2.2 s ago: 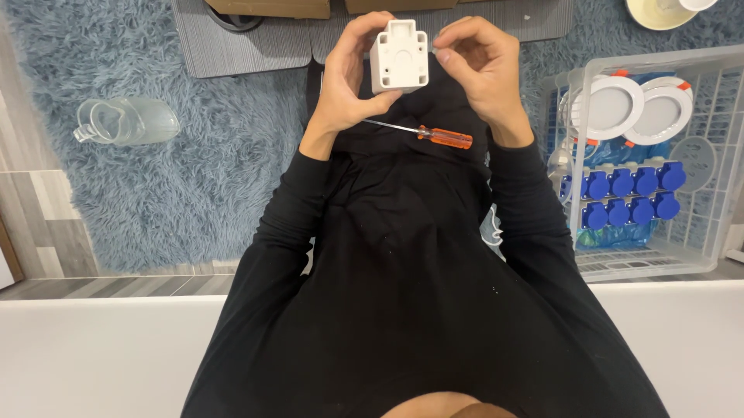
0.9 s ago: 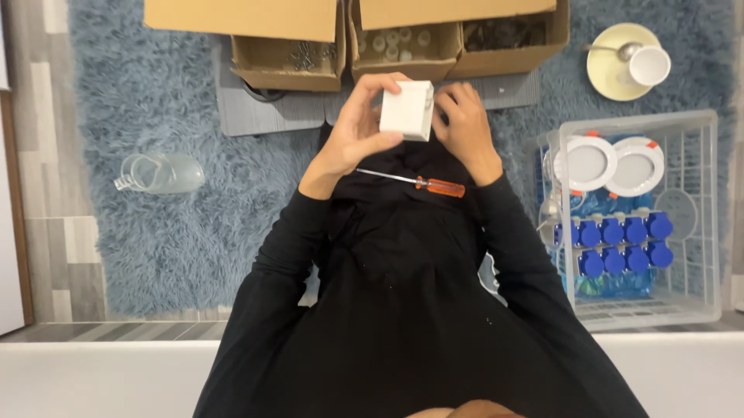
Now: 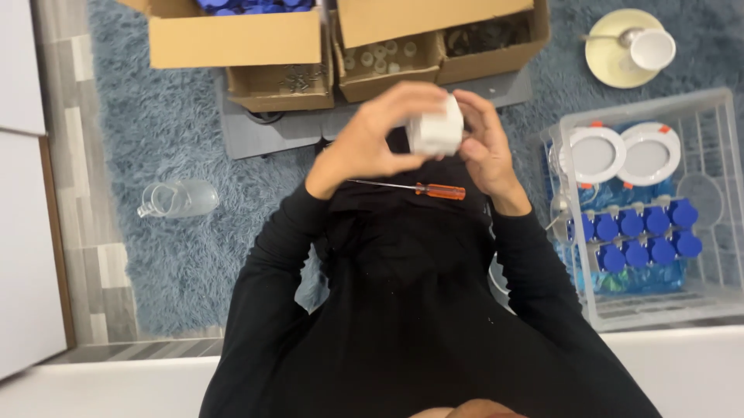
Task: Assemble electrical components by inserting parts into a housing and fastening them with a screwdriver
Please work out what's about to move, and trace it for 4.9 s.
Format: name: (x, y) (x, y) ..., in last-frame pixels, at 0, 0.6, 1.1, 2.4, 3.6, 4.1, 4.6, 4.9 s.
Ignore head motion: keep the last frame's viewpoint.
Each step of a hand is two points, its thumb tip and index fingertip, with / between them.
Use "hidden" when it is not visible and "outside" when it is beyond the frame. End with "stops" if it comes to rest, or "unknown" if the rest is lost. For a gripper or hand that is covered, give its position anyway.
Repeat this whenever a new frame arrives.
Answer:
white socket with blue cap: (610, 258) (610, 258) (610, 258) (566, 142) (398, 75) (404, 96) stops
right hand: (466, 141)/(463, 91) (684, 197)/(689, 180) (714, 317)/(737, 317) (578, 145)/(582, 120) (447, 88)/(454, 67) (416, 115)/(425, 81) (394, 120)/(401, 78) (395, 121)/(403, 78)

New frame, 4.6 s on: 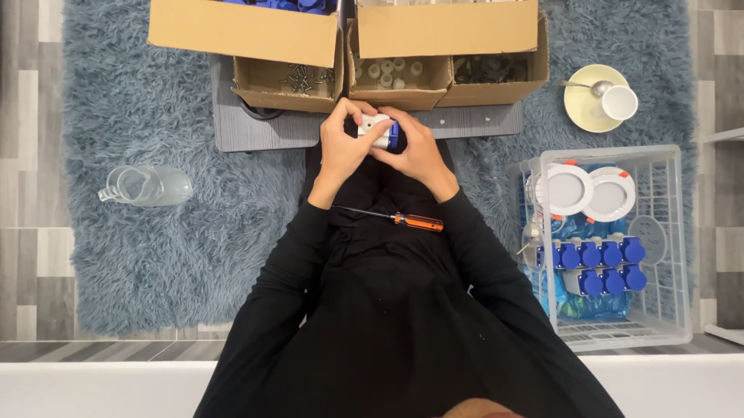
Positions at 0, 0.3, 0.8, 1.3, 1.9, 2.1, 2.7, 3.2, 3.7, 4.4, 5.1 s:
orange-handled screwdriver: (398, 218) (398, 218) (398, 218) (398, 218) (398, 218) (398, 218) (398, 218) (398, 218) (404, 212) (480, 159) (478, 156)
left hand: (391, 125)/(362, 124) (373, 133)/(379, 119) (388, 129)/(365, 132) (381, 126)/(369, 119) (373, 129)/(381, 115) (384, 126)/(380, 117) (405, 103)/(398, 101) (396, 142)/(395, 119) stops
right hand: (369, 151)/(380, 111) (370, 152)/(381, 111) (370, 151)/(383, 112) (371, 151)/(381, 113) (372, 150)/(384, 112) (371, 151)/(384, 114) (371, 151)/(387, 114) (406, 182)/(415, 163) (418, 222)/(417, 209) (521, 160)/(517, 154) (516, 156)/(514, 152)

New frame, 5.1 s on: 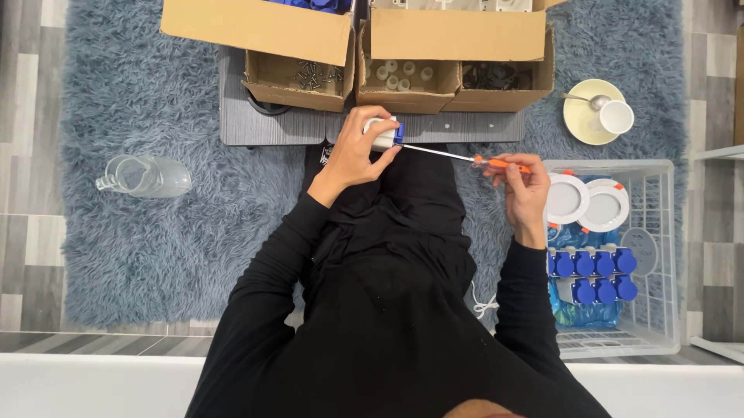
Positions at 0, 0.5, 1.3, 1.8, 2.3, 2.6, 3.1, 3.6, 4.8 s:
right hand: (513, 162)/(510, 158) (510, 166)/(508, 162) (503, 159)/(494, 160) (501, 156)/(487, 155) (499, 154)/(494, 143) (499, 155)/(498, 146) (505, 147)/(495, 146) (505, 148)/(491, 146) (510, 151)/(497, 145)

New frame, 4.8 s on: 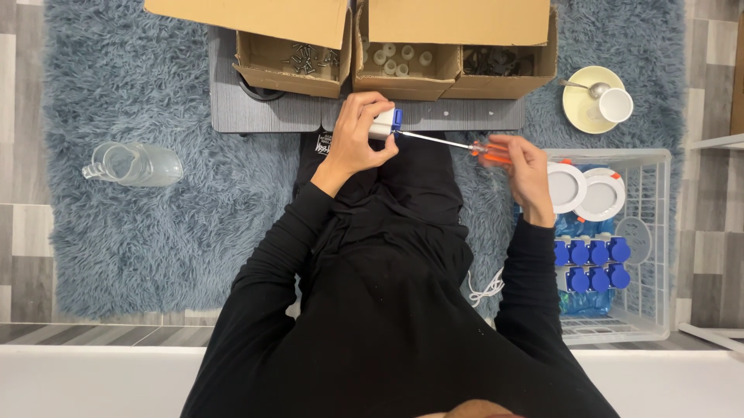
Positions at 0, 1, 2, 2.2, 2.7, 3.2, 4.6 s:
orange-handled screwdriver: (475, 149) (480, 148) (484, 149) (485, 148) (491, 147) (494, 141) (485, 150)
left hand: (393, 134)/(394, 104) (395, 133)/(394, 103) (401, 128)/(397, 103) (403, 126)/(406, 116) (355, 75)/(345, 73) (361, 96)/(353, 90) (380, 145)/(396, 127)
right hand: (508, 142)/(495, 135) (505, 144)/(505, 136) (510, 149)/(506, 143) (512, 148)/(508, 143) (519, 154)/(515, 146) (517, 158)/(520, 142) (524, 150)/(515, 142)

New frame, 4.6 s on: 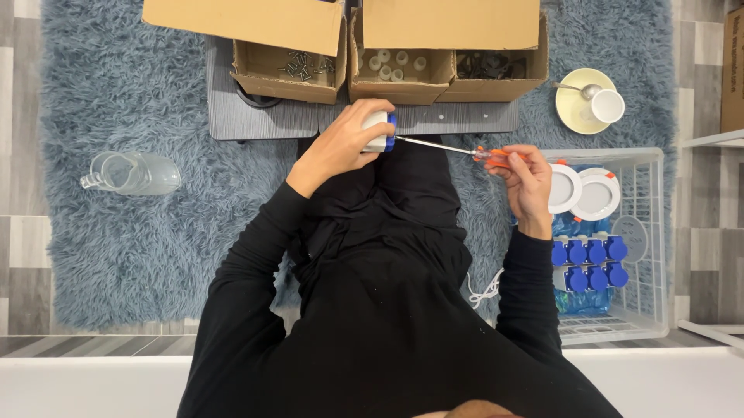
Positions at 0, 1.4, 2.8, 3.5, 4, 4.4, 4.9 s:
left hand: (376, 150)/(391, 133) (392, 137)/(388, 135) stops
right hand: (517, 154)/(509, 147) (503, 145)/(491, 150) (494, 154)/(492, 145) (491, 156)/(490, 148) (492, 157)/(493, 149) (497, 153)/(489, 149) (499, 151)/(488, 150)

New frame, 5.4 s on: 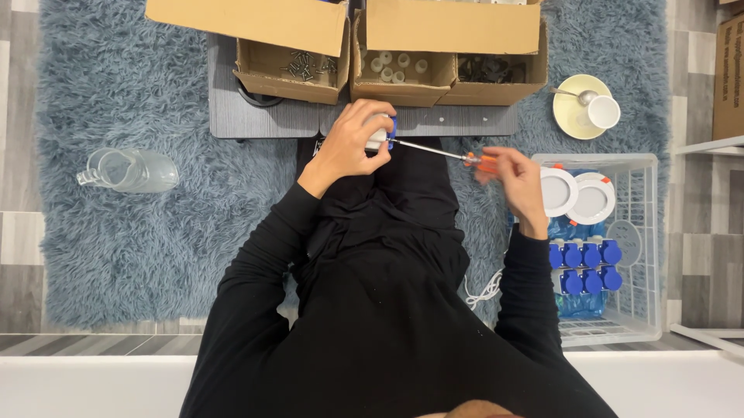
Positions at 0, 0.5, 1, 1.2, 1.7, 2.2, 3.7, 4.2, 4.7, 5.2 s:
orange-handled screwdriver: (470, 159) (471, 158) (477, 158) (479, 157) (496, 154) (492, 148) (477, 154) (474, 156) (469, 161) (469, 159)
left hand: (388, 142)/(390, 132) (388, 142)/(390, 133) (392, 141)/(390, 132) (395, 136)/(393, 129) (350, 86)/(351, 84) (378, 129)/(377, 108) (399, 139)/(394, 132) (398, 141)/(396, 133) (394, 139)/(397, 136) (389, 140)/(398, 135)
right hand: (492, 161)/(487, 150) (494, 159)/(490, 150) (495, 167)/(499, 158) (498, 168)/(502, 160) (515, 170)/(521, 161) (516, 163)/(517, 151) (517, 156)/(508, 148) (500, 159)/(498, 148) (499, 154)/(488, 153) (500, 153)/(486, 151)

